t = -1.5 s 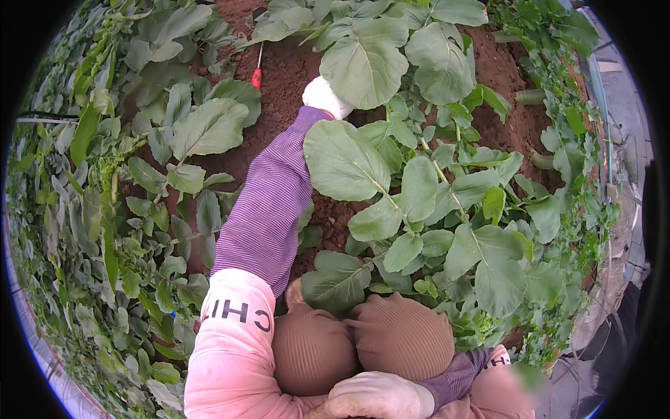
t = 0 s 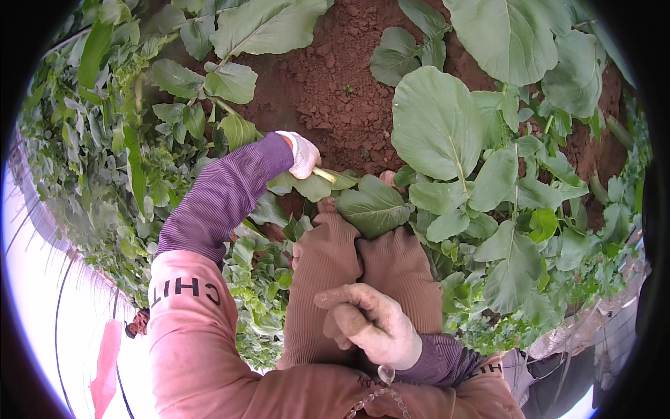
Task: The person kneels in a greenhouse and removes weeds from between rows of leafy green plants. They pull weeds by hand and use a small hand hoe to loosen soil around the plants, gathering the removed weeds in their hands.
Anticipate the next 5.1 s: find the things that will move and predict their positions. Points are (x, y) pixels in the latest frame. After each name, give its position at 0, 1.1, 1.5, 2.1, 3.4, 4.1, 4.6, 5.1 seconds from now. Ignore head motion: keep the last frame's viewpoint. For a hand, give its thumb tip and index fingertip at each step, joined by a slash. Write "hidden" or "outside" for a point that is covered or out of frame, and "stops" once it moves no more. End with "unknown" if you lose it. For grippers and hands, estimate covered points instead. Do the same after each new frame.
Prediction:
bunch of weeds and leaf stalks: (323, 175) hidden hidden hidden hidden hidden (27, 281) (58, 323)
left hand: (299, 172)/(306, 169) (271, 262)/(286, 243) (255, 259)/(261, 250) (301, 282)/(303, 278) (234, 156)/(241, 160) unknown
right hand: (336, 317)/(320, 301) (417, 194)/(414, 177) (473, 203)/(465, 190) (505, 180)/(495, 179) (537, 75)/(509, 60) outside outside outside

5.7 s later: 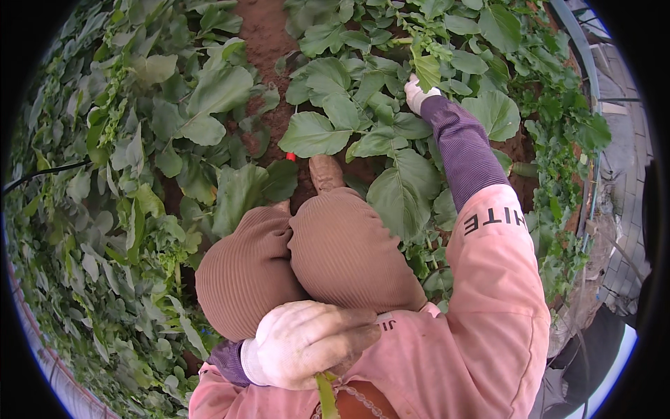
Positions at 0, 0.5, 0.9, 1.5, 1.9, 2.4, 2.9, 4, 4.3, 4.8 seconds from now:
bunch of weeds and leaf stalks: (327, 395) (323, 396) (321, 393) (325, 391) (292, 383) (284, 315) (218, 176) (224, 182) (230, 168) (204, 294)
left hand: (345, 343)/(368, 332) (343, 334)/(361, 332) (343, 335)/(356, 329) (344, 341)/(362, 322) (333, 333)/(334, 305) (310, 274)/(315, 211) (239, 241)/(142, 85) (218, 317)/(213, 305) (188, 306)/(168, 301) (185, 311)/(178, 303)
right hand: (401, 92)/(408, 86) (439, 96)/(436, 88) (429, 109)/(427, 102) (418, 110)/(417, 104) (473, 130)/(466, 121) (387, 341)/(340, 305) (141, 323)/(152, 59) (124, 134)/(112, 120) (137, 132)/(132, 114) (177, 292)/(169, 266)

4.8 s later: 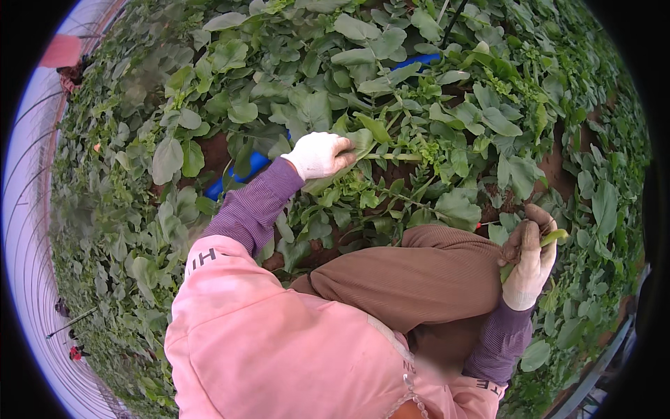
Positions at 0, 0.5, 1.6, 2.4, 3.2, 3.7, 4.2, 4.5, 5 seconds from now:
bunch of weeds and leaf stalks: (536, 247) (525, 258) (514, 260) (510, 260) (506, 257) (508, 259) (512, 258) (513, 252) (514, 248)
dried brown leaf with thin stem: hidden hidden hidden hidden hidden hidden (323, 104) (332, 104) (347, 105)
left hand: (350, 155)/(348, 143) (359, 130)/(363, 123) (364, 124)/(360, 120) (367, 121)/(363, 110) (345, 98)/(343, 93) (363, 129)/(354, 119) (319, 99)/(316, 97) (347, 132)/(350, 125) (339, 107)/(340, 101)
right hand: (531, 226)/(530, 212) (501, 245)/(503, 228) (486, 251)/(488, 230) (479, 254)/(484, 230) (478, 250)/(482, 228) (487, 250)/(483, 229) (490, 249)/(488, 227) stops

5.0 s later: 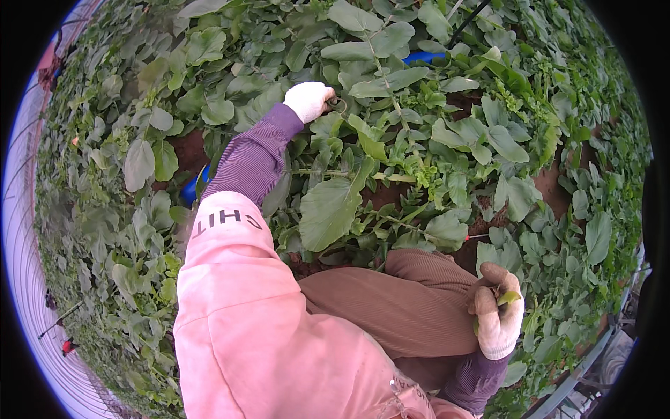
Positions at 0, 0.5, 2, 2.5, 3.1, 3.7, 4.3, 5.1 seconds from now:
bunch of weeds and leaf stalks: (505, 299) (473, 283) (469, 297) (482, 293) (485, 287) (512, 194) (537, 259) (540, 276)
dried brown leaf with thin stem: (336, 105) hidden (306, 110) hidden hidden (461, 41) (347, 100) (292, 139)
left hand: (326, 107)/(328, 99) (336, 123)/(338, 118) (306, 89)/(307, 89) (285, 143)/(277, 144) (243, 145)/(242, 147) (458, 135)/(470, 104) (301, 156)/(298, 150) (281, 124)/(278, 119)
right hand: (479, 295)/(483, 272) (457, 291)/(455, 271) (453, 305)/(454, 282) (460, 304)/(459, 283) (465, 298)/(460, 276) (528, 196)/(520, 162) (578, 245)/(572, 213) (568, 273)/(565, 244)

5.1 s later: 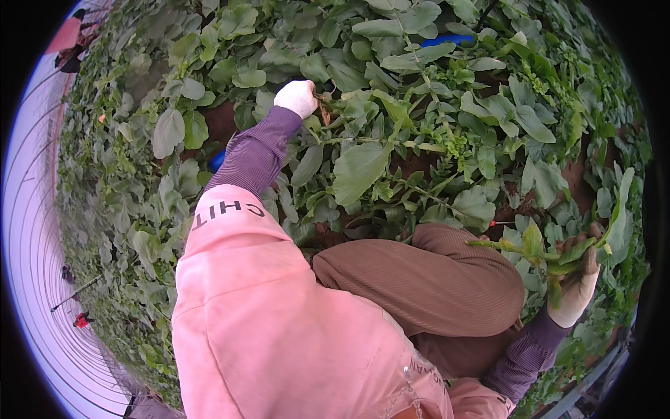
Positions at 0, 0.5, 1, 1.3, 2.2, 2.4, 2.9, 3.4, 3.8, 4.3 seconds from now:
bunch of weeds and leaf stalks: (565, 257) (562, 251) (556, 245) (554, 247) (579, 157) (590, 227) (578, 261) (575, 250) (572, 251) (566, 249)
dried brown leaf with thin stem: (323, 111) (326, 101) (337, 129) (318, 132) (489, 137) (370, 64) (352, 72) (333, 82) (318, 90) (354, 46)
left hand: (312, 97)/(310, 92) (317, 86)/(324, 78) (333, 119)/(347, 104) (300, 118)/(307, 107) (544, 99)/(540, 96) (379, 56)/(371, 60) (364, 104)/(367, 94) (322, 123)/(318, 112) (334, 70)/(336, 56) (350, 37)/(356, 32)
right hand: (593, 254)/(590, 226) (583, 246)/(580, 219) (571, 241)/(570, 216) (570, 241)/(568, 217) (579, 146)/(591, 129) (608, 225)/(609, 213) (603, 273)/(599, 255) (589, 258)/(597, 236) (582, 252)/(591, 230) (573, 248)/(584, 226)

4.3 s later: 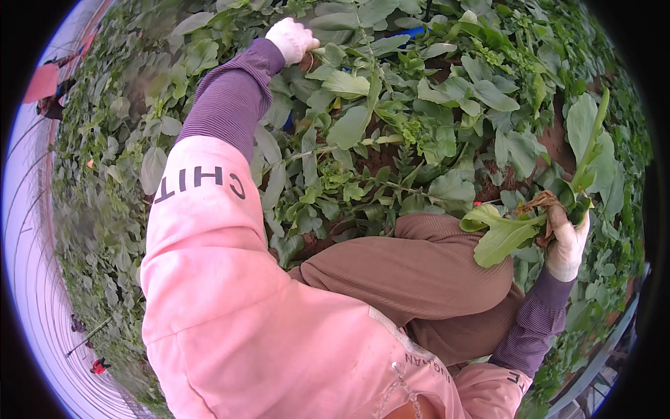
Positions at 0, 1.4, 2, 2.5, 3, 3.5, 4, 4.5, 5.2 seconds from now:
bunch of weeds and leaf stalks: (550, 209) (501, 165) (542, 250) (536, 252) (546, 194) (546, 216) (533, 230) (529, 231) (526, 227)
long green stalk with yellowish leaf: hidden hidden (337, 102) (279, 92) (563, 176) hidden hidden hidden hidden
left hand: (304, 54)/(308, 47) (452, 175)/(461, 168) (338, 110)/(331, 105) (248, 104)/(243, 103) (505, 189)/(490, 171) (270, 78)/(268, 68) (245, 108)/(242, 108) (260, 78)/(261, 70) (254, 87)/(259, 78)
right hand: (556, 206)/(564, 182) (503, 180)/(503, 148) (580, 270)/(593, 223) (576, 257)/(584, 221) (557, 215)/(566, 168) (583, 223)/(582, 208) (546, 229)/(550, 216) (542, 231)/(545, 220) (537, 228)/(539, 214)

